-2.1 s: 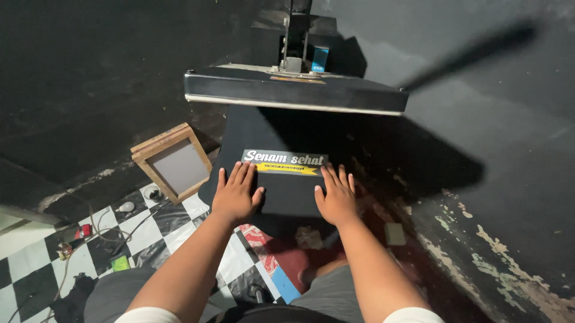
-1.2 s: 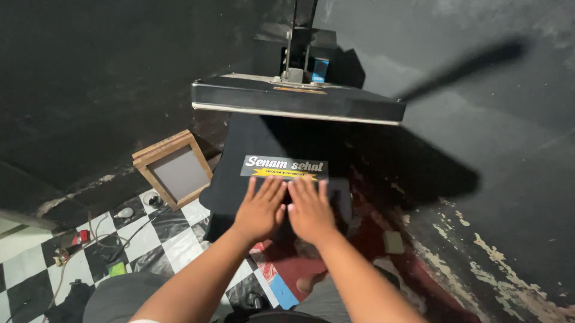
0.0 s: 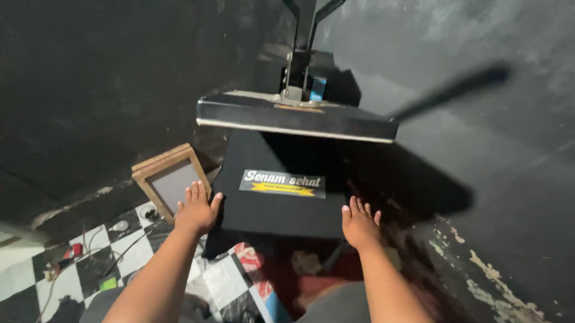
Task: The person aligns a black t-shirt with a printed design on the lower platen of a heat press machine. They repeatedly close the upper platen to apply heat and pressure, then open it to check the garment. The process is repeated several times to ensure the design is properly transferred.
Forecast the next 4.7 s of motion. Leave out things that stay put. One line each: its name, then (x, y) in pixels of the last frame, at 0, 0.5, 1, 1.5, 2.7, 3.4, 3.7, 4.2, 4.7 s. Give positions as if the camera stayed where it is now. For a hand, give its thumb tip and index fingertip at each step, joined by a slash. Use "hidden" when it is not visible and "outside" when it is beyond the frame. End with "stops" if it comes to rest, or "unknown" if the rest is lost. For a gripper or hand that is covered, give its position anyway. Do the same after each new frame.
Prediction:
black heat press upper platen with handle: (297, 114) (296, 114) (292, 126) (287, 156) (286, 167) (287, 162) stops
left hand: (221, 193)/(201, 185) (214, 76)/(195, 101) (207, 108)/(194, 128) (212, 172)/(195, 189) (214, 200)/(206, 216) (263, 183)/(251, 152) (265, 186)/(258, 168) unknown
right hand: (345, 203)/(353, 197) (383, 112)/(386, 127) (381, 135)/(388, 154) (366, 185)/(378, 205) (354, 215)/(363, 224) (319, 189)/(335, 160) (312, 192)/(320, 172) (317, 192)/(329, 163) (311, 193)/(318, 173)

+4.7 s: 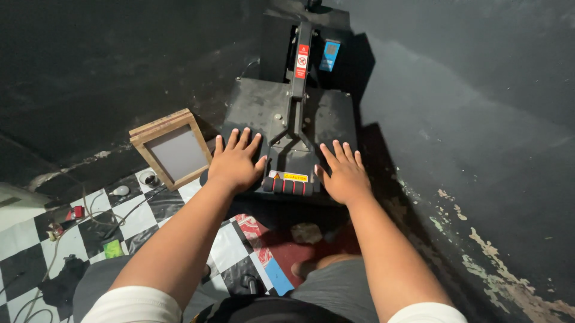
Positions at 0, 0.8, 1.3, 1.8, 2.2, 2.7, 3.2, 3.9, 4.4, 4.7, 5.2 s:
left hand: (266, 158)/(259, 138) (266, 158)/(260, 138) (265, 158)/(255, 124) (265, 158)/(259, 138) (264, 158)/(254, 123) (265, 158)/(259, 138) (263, 158)/(254, 124) (263, 158)/(255, 127) (265, 159)/(260, 138) (265, 157)/(259, 137) (264, 158)/(256, 126)
right hand: (315, 167)/(323, 146) (314, 168)/(322, 145) (316, 165)/(331, 134) (312, 166)/(320, 145) (315, 165)/(330, 135) (312, 168)/(318, 145) (314, 166)/(329, 136) (315, 165)/(328, 135) (312, 168)/(318, 145) (313, 166)/(317, 144) (315, 165)/(328, 136)

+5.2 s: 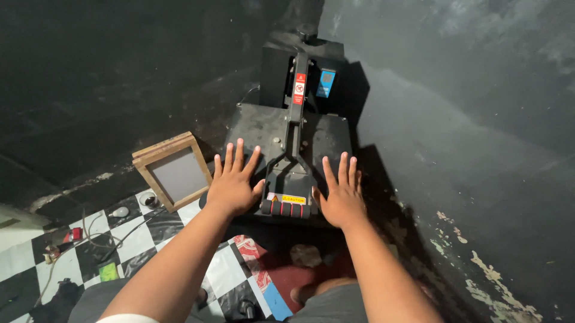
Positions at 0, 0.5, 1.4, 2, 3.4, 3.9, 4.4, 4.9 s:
left hand: (264, 181)/(258, 150) (265, 181)/(261, 160) (265, 181)/(260, 162) (266, 182)/(260, 162) (265, 180)/(259, 155) (267, 181)/(261, 162) (264, 180)/(256, 147) (265, 183)/(260, 163)
right hand: (314, 188)/(326, 159) (311, 189)/(316, 167) (311, 191)/(316, 169) (311, 191)/(317, 168) (313, 189)/(321, 162) (312, 190)/(317, 168) (318, 190)/(333, 157) (319, 192)/(320, 170)

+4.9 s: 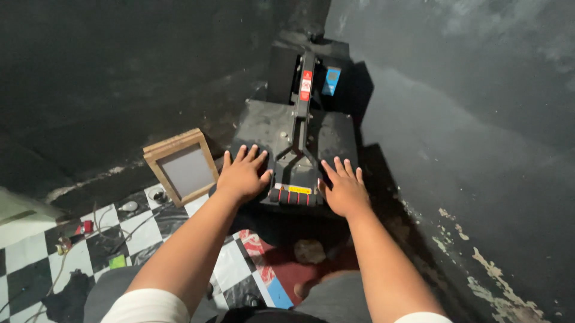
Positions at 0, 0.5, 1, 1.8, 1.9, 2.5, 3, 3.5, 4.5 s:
left hand: (270, 172)/(265, 154) (286, 213)/(284, 190) (267, 203)/(267, 181) (281, 203)/(285, 179) (262, 195)/(266, 175) (265, 168)/(258, 150) (272, 171)/(265, 152) (271, 172)/(265, 154) (270, 171)/(258, 148)
right hand: (321, 182)/(323, 162) (290, 216)/(290, 191) (309, 207)/(313, 184) (295, 202)/(293, 180) (313, 200)/(309, 179) (274, 204)/(283, 194) (276, 202)/(284, 195) (275, 201)/(282, 196) (273, 200)/(284, 186)

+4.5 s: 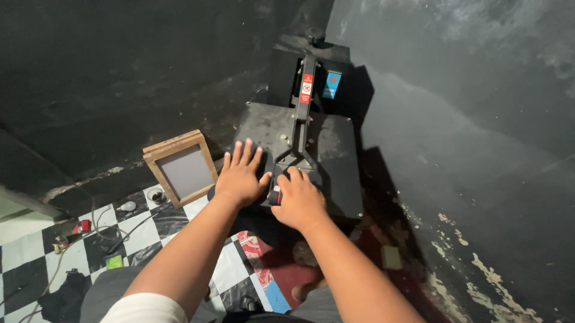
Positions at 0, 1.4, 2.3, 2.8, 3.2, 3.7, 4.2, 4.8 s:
right hand: (274, 203)/(285, 189) (274, 202)/(283, 198) (275, 201)/(282, 198) (276, 202)/(283, 200) (276, 203)/(281, 200) (277, 204)/(266, 159) (272, 202)/(281, 197) (273, 201)/(273, 163)

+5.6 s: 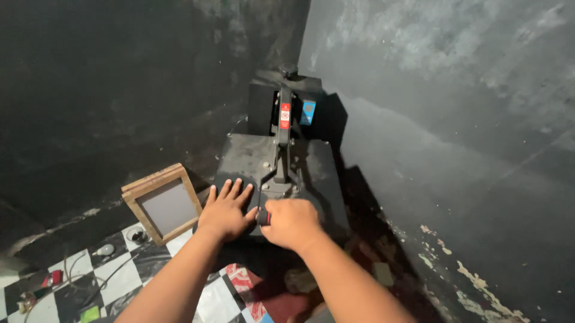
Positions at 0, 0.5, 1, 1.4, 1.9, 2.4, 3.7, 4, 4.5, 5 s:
black heat press upper platen with handle: (279, 181) (280, 181) (281, 177) (282, 175) (293, 135) (293, 130) stops
left hand: (258, 208)/(250, 188) (258, 207)/(251, 183) (209, 211)/(222, 204) (208, 203)/(222, 197) (212, 115)/(222, 121) (219, 216)/(229, 197) (256, 231)/(252, 211) stops
right hand: (265, 225)/(276, 218) (339, 223)/(332, 209) (352, 216)/(340, 209) (357, 208)/(343, 204) (377, 135)/(363, 136) (343, 219)/(333, 209) (318, 235)/(315, 217) stops

